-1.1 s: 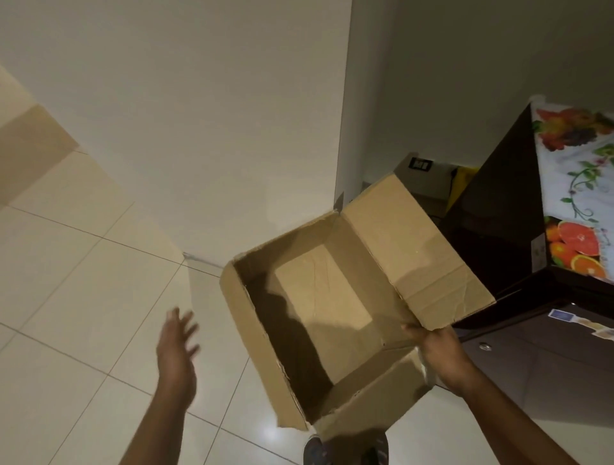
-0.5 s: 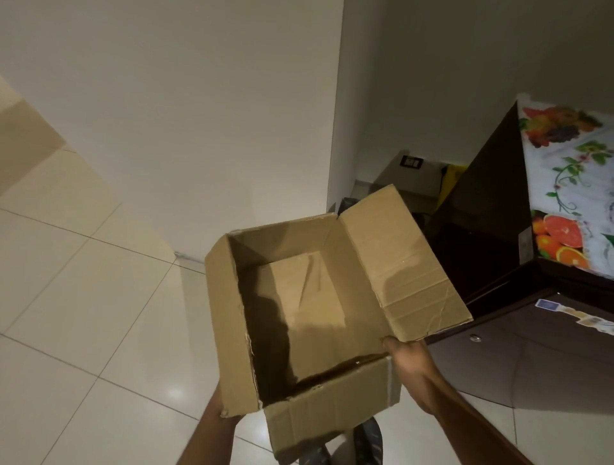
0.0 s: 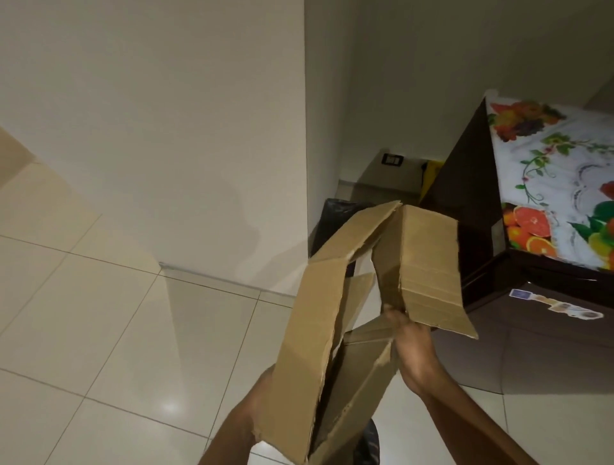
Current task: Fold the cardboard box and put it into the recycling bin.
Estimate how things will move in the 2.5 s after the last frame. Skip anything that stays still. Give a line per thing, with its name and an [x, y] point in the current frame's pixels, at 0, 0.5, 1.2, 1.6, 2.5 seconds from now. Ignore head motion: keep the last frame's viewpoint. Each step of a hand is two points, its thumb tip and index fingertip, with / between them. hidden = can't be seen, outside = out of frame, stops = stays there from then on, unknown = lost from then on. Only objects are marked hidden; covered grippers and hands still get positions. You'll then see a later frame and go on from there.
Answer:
brown cardboard box: [357, 321] [351, 357] [352, 321] [362, 283] [355, 250]
left hand: [296, 362]/[300, 370] [310, 373]/[315, 381] [336, 342]/[336, 332] [350, 280]/[348, 284] [347, 244]/[340, 254]
right hand: [382, 309]/[380, 306] [370, 311]/[359, 314] [394, 278]/[375, 283] [394, 256]/[381, 263] [366, 261]/[369, 261]

